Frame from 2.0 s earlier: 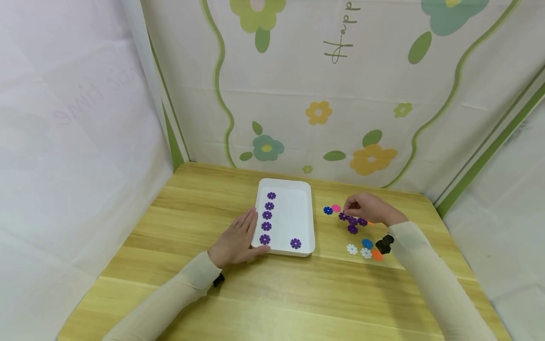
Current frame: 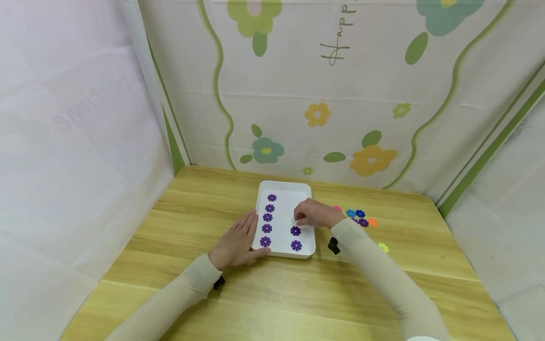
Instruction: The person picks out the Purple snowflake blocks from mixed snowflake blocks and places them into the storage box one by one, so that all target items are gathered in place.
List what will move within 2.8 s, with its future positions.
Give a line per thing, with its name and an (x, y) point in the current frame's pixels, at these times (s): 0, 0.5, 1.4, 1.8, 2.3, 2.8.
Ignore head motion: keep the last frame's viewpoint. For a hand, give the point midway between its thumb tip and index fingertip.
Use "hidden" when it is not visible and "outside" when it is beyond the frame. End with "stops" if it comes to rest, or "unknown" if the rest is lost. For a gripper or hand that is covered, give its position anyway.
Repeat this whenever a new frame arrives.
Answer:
purple snowflake block: (364, 223) (364, 223) (364, 223) (362, 222) (363, 221) (346, 213)
right hand: (297, 224) (332, 214) (366, 226) (363, 226) (366, 222) (347, 214)

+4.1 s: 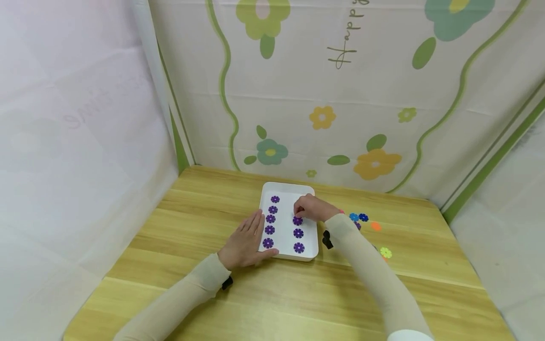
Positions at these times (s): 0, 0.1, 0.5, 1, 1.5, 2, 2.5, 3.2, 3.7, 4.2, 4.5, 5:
purple snowflake block: (358, 225) (358, 225) (358, 225) (358, 225) (358, 225) (356, 225) (354, 225) (343, 213) (316, 200) (299, 207) stops
right hand: (296, 219) (296, 219) (298, 217) (326, 210) (357, 220) (357, 228) (354, 226) (347, 213) (319, 199) (300, 205) stops

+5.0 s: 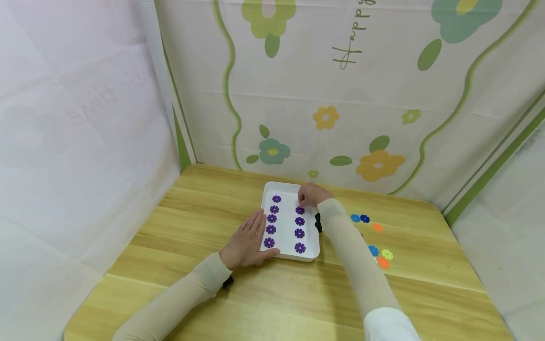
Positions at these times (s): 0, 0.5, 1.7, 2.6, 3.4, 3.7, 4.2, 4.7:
purple snowflake block: (358, 235) (358, 235) (357, 234) (356, 230) (327, 205) (309, 199) (301, 199) (301, 201)
right hand: (301, 207) (324, 205) (356, 239) (360, 230) (330, 205) (312, 199) (303, 198) (304, 198)

